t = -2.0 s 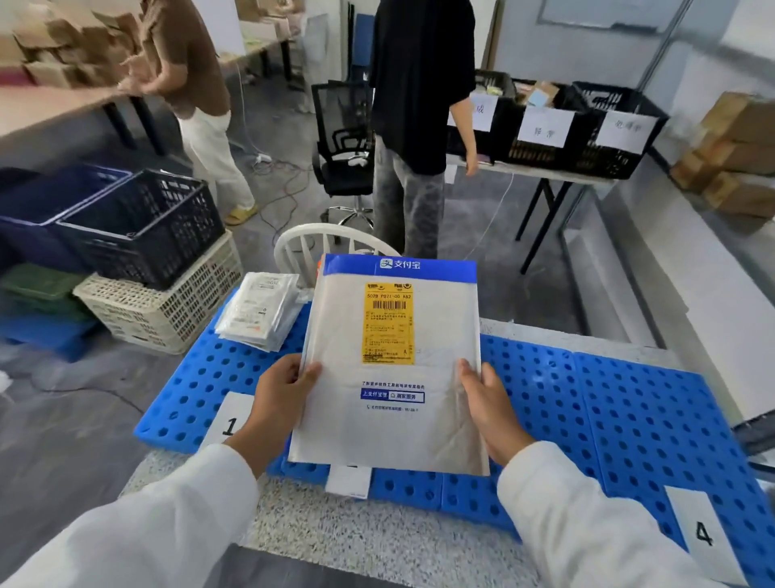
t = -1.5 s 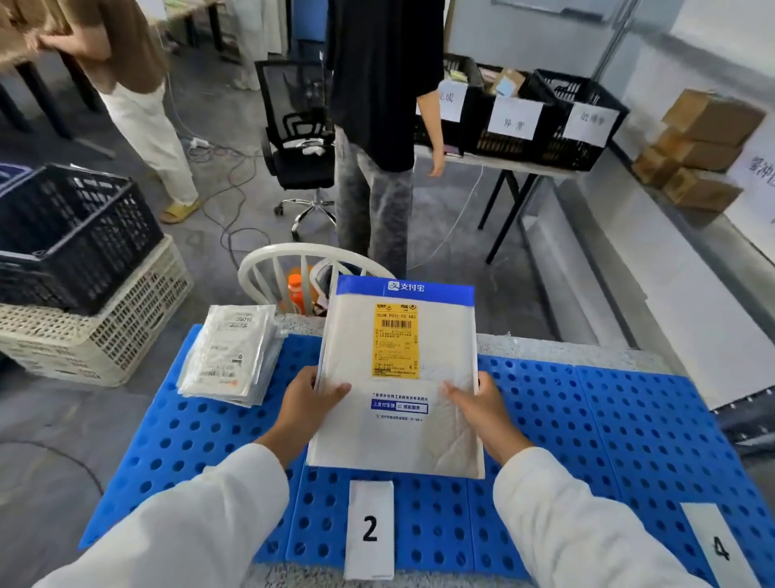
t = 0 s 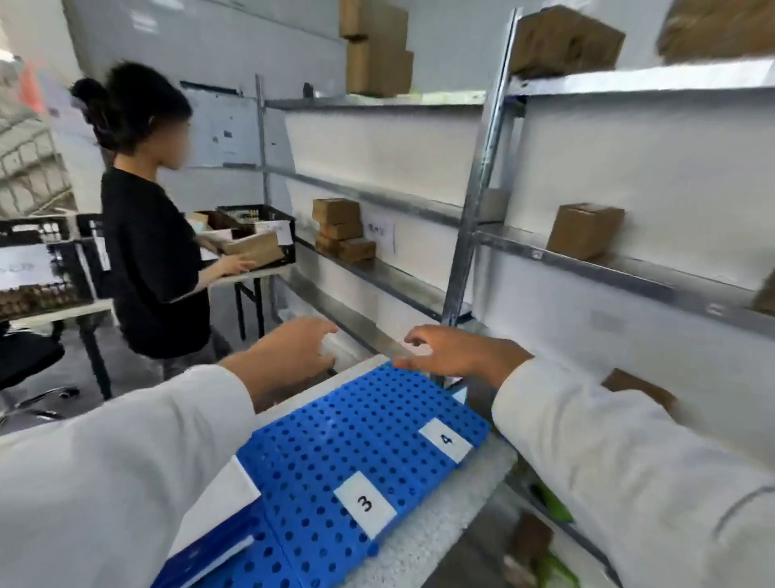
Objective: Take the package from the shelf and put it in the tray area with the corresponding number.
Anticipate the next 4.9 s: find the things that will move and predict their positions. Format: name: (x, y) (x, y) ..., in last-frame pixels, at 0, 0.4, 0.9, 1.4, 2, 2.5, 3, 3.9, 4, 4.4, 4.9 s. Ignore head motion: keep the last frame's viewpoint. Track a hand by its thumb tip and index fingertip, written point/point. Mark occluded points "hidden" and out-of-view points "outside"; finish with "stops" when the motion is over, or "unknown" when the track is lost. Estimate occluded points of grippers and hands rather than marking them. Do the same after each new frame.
green mailer bundle: hidden outside outside outside outside outside outside (729, 433) (669, 439) (499, 430) (328, 408)
left hand: (338, 354)/(339, 327) (599, 334)/(591, 293) outside outside outside outside outside (700, 419)/(691, 397) (654, 432)/(640, 409) (487, 434)/(478, 412) (306, 415)/(298, 399)
right hand: (393, 362)/(405, 338) (684, 355)/(684, 335) outside outside outside outside outside (773, 452)/outside (710, 456)/(713, 429) (527, 436)/(520, 413) (354, 385)/(346, 382)

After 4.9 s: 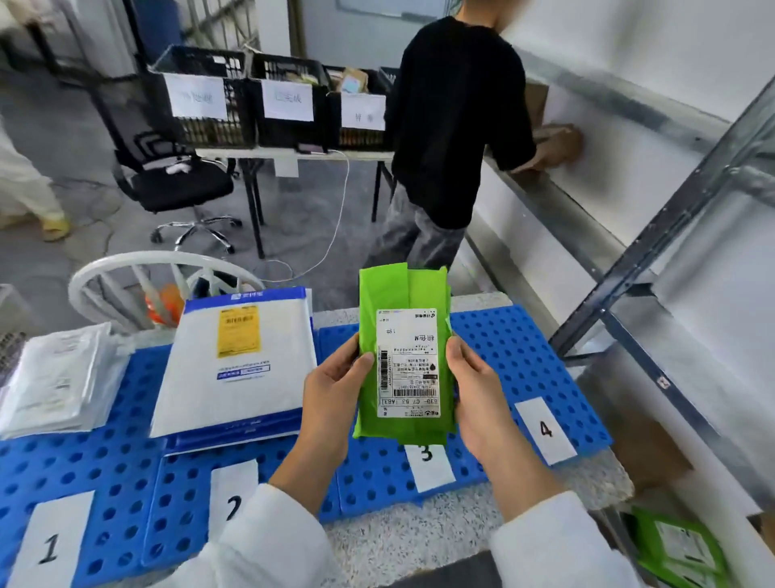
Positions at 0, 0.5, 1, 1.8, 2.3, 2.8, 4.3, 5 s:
green mailer bundle: (404, 354) (391, 329) (376, 336) (367, 352) (373, 367) stops
left hand: (371, 357)/(370, 333) (369, 328)/(363, 306) (363, 333)/(362, 313) (360, 341)/(346, 330) (413, 281)/(404, 268) (544, 315)/(542, 286) outside (705, 567)/(698, 549)
right hand: (444, 342)/(437, 331) (420, 311)/(407, 315) (389, 321)/(394, 322) (384, 338)/(385, 341) (458, 296)/(455, 288) (624, 349)/(633, 344) outside outside

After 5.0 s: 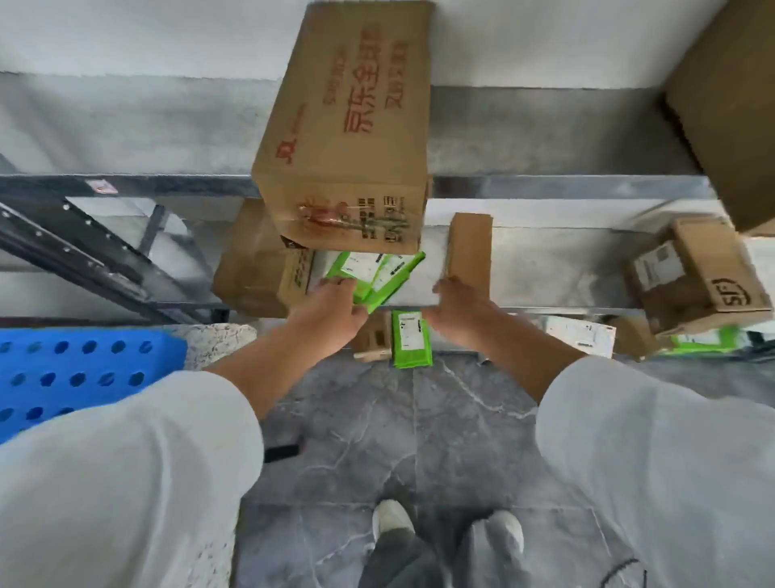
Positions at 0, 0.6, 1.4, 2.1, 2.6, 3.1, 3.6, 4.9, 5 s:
green mailer bundle: (375, 274) (377, 264) (389, 287) (406, 285) (485, 375) outside hidden outside outside
left hand: (363, 301)/(352, 286) (362, 269)/(349, 270) (380, 276)/(379, 287) (389, 285)/(388, 286) (468, 412)/(456, 388) outside unknown
right hand: (424, 305)/(435, 292) (405, 287)/(410, 285) (402, 294)/(418, 292) (439, 284)/(434, 297) (535, 383)/(517, 395) outside unknown

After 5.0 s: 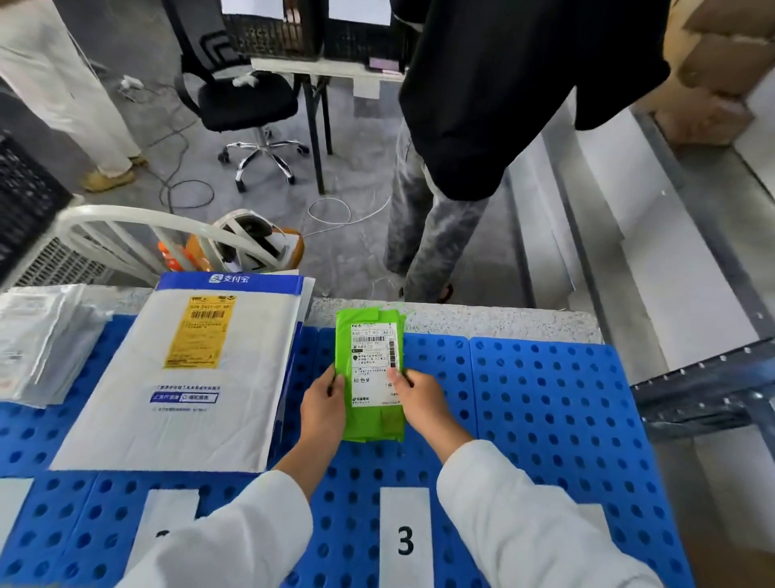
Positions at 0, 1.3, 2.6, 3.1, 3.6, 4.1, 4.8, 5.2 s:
green mailer bundle: (371, 373) (357, 429) stops
left hand: (339, 375)/(347, 361) (466, 423)/(472, 372) unknown
right hand: (390, 367)/(393, 394) (517, 465)/(545, 422) unknown

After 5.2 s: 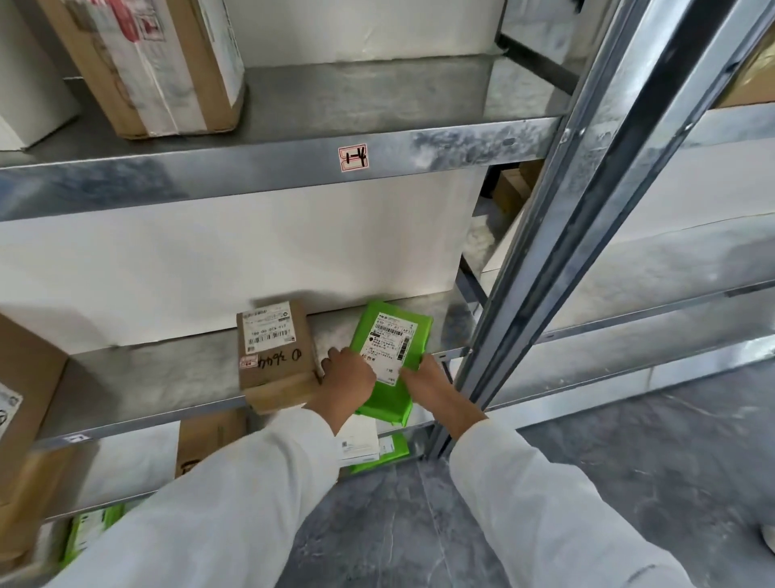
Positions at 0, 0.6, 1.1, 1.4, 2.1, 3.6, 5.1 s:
green mailer bundle: (386, 359) (397, 341) (112, 479) outside hidden hidden hidden
left hand: (357, 367)/(351, 368) (355, 353)/(370, 337) outside outside unknown
right hand: (404, 372)/(406, 362) (430, 351)/(421, 325) (172, 525)/(150, 454) outside unknown

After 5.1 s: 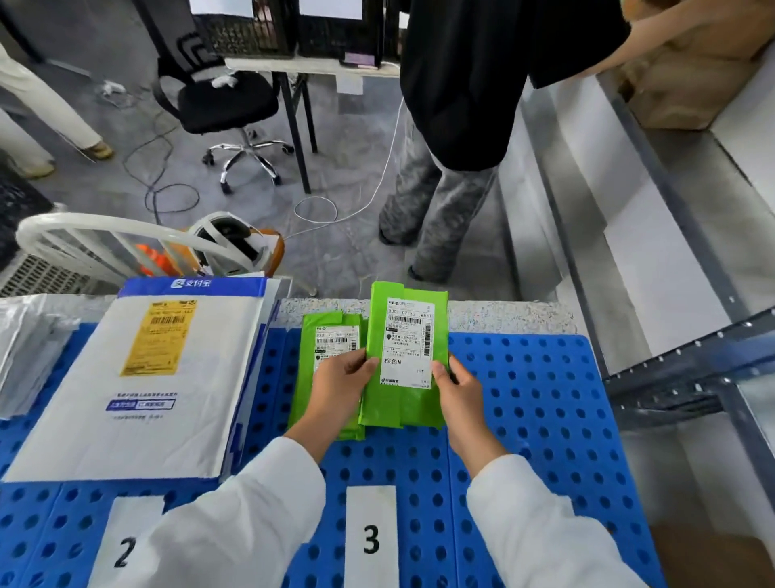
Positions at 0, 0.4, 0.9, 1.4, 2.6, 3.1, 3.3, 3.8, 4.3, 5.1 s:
green mailer bundle: (406, 355) (398, 366) (396, 391) (396, 391) (396, 391) hidden hidden hidden hidden hidden
left hand: (375, 360)/(368, 379) (341, 374)/(352, 370) (346, 380)/(351, 368) (355, 369)/(344, 341) unknown
right hand: (435, 362)/(445, 351) (427, 368)/(436, 355) (410, 372)/(427, 354) (397, 395)/(422, 351) unknown

